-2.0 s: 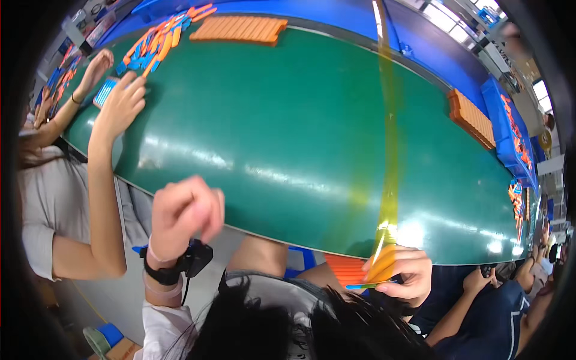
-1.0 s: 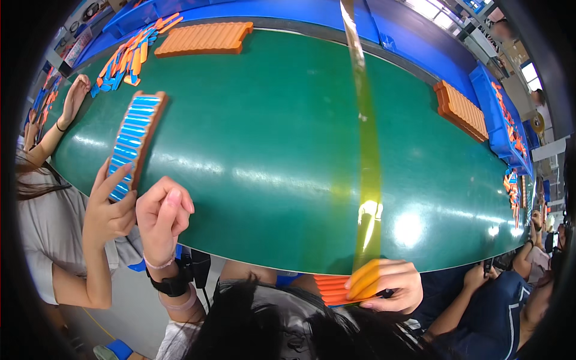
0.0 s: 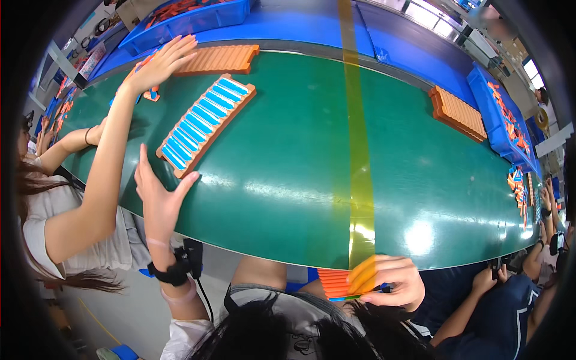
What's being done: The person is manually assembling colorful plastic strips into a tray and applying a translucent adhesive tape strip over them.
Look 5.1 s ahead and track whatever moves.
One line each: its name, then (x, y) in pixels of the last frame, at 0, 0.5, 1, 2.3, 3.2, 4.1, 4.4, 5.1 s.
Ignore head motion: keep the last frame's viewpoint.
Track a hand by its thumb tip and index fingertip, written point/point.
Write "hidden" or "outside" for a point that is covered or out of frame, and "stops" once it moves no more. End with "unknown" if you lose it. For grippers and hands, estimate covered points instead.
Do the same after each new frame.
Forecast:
translucent yellow tape: (359, 153) (364, 157) (344, 163) (355, 188) (354, 184) (357, 184) (357, 168) (353, 182)
orange grooved tray: (205, 123) (271, 168) (311, 197) (349, 224) stops
taped chain of blue and orange strips: (338, 284) (339, 286) (318, 294) (339, 304) (343, 257) (344, 244) (345, 230) (347, 232)
left hand: (184, 174)/(141, 146) (270, 226)/(216, 163) (280, 258)/(270, 219) (313, 298)/(310, 301) (311, 293)/(306, 291) (309, 287)/(305, 288) (299, 274)/(296, 282) (300, 278)/(303, 285)
right hand: (360, 299)/(362, 291) (358, 300)/(362, 294) (327, 304)/(329, 302) (357, 289)/(373, 292) (362, 278)/(380, 270) (367, 264)/(379, 257) (356, 252)/(371, 248) (364, 258)/(374, 252)

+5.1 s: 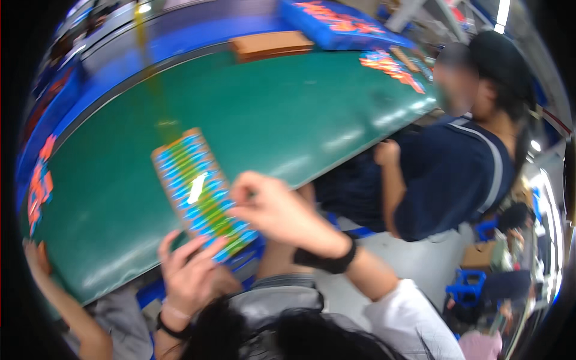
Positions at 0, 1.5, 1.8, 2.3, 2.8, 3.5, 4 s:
translucent yellow tape: (180, 157) (170, 128) (181, 127) (169, 123) (157, 95) (161, 62) (152, 68)
orange grooved tray: (198, 189) (198, 189) (198, 189) (198, 189) (198, 189) (193, 202) (92, 152)
taped chain of blue and orange strips: (205, 200) (191, 200) (218, 196) (212, 196) (189, 187) (204, 177) (203, 183)
left hand: (207, 264)/(209, 268) (164, 85)/(174, 91) (162, 94)/(170, 99) (164, 110)/(167, 117) (127, 44)/(152, 48) (189, 200)/(210, 175) (81, 177)/(84, 141)
right hand: (235, 211)/(242, 200) (215, 222)/(219, 202) (191, 168)/(200, 156) (166, 119)/(184, 112) (190, 92)/(196, 104) (191, 97)/(194, 115) (187, 121)/(195, 143)

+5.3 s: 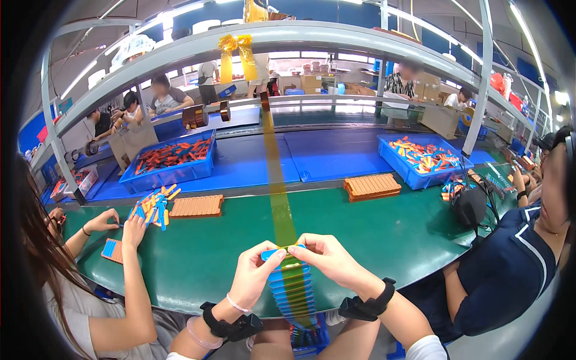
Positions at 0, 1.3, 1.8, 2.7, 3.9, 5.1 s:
translucent yellow tape: (279, 198) (291, 259) (294, 255) (288, 219) (288, 210) (288, 215)
taped chain of blue and orange strips: (292, 286) (296, 307) (300, 306) (303, 308) (309, 312) (307, 312)
left hand: (281, 253)/(285, 257) (289, 321)/(292, 318) (286, 313)/(289, 315) (258, 322)/(261, 329) (233, 293)/(233, 306) unknown
right hand: (293, 251)/(293, 258) (305, 304)/(311, 305) (306, 301)/(311, 303) (306, 297)/(310, 302) (318, 307)/(320, 307) (316, 307)/(317, 307)

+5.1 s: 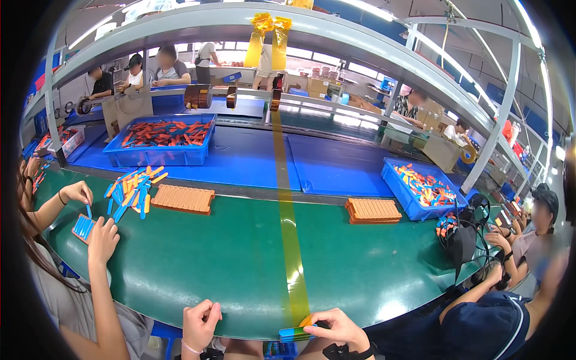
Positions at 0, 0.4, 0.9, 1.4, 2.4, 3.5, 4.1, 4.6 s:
translucent yellow tape: (289, 229) (289, 232) (289, 231) (290, 229) (289, 228) (292, 254) (289, 263) (292, 266)

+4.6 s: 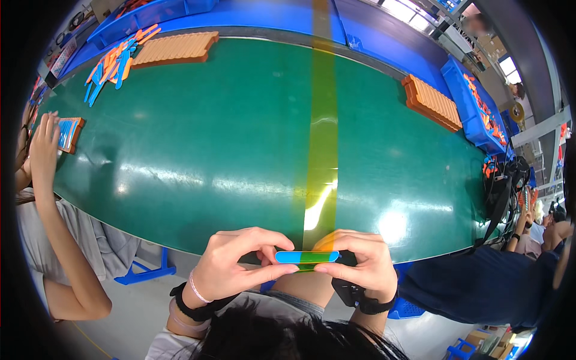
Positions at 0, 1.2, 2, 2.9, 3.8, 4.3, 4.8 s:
translucent yellow tape: (323, 144) (322, 148) (323, 149) (327, 110) (343, 136) (323, 151) (326, 162)
orange grooved tray: (67, 134) (67, 134) (67, 134) (162, 119) (274, 181) (301, 209) (317, 207)
taped chain of blue and orange strips: (307, 258) (304, 259) (306, 261) (310, 262) (318, 281) (307, 295) (310, 288)
left hand: (292, 265)/(286, 247) (289, 266)/(285, 251) (288, 270)/(280, 254) (160, 172)/(104, 142) (265, 257)/(228, 193) (278, 278)/(269, 234) (285, 276)/(278, 234)
right hand: (318, 269)/(320, 252) (317, 272)/(320, 255) (318, 273)/(322, 257) (323, 261)/(327, 254) (328, 278)/(323, 265) (312, 291)/(318, 273) (329, 280)/(348, 276)

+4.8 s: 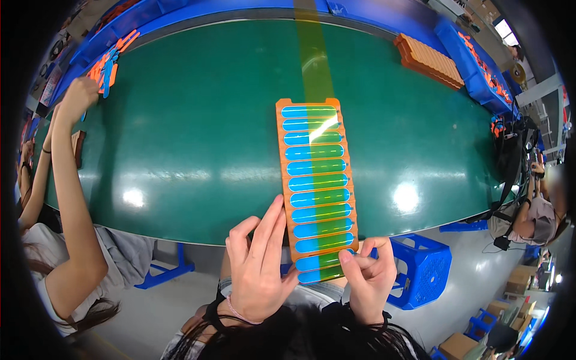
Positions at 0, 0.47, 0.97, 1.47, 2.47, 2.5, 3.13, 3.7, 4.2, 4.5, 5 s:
translucent yellow tape: (322, 130) (319, 134) (315, 133) (318, 118) (314, 85) (312, 83) (330, 54) (322, 59) (270, 58) (259, 72) (297, 54)
taped chain of blue and orange strips: (320, 268) (325, 268) (323, 256) (319, 251) (325, 181) (322, 182) (333, 183) (322, 181) (264, 180) (252, 186) (300, 193)
single blue plastic strip: hidden hidden hidden hidden hidden hidden (331, 131) (335, 133) (320, 127) (312, 129) hidden
left hand: (294, 258)/(278, 213) (292, 267)/(293, 272) (291, 272)/(287, 279) (305, 77)/(279, 50) (315, 58)/(313, 66) (315, 54)/(315, 64) (310, 22)/(285, 16) (322, 120)/(323, 111) (221, 151)/(262, 134) (232, 210)/(259, 185) (294, 295)/(318, 208)
right hand: (340, 258)/(361, 251) (338, 256)/(359, 253) (368, 225)/(387, 218) (333, 226)/(355, 217) (323, 55)/(342, 61) (327, 57)/(345, 64) (373, 134)/(358, 144) (356, 124)/(356, 136) (345, 126)/(354, 144) (331, 127)/(350, 144) (325, 130)/(350, 141)

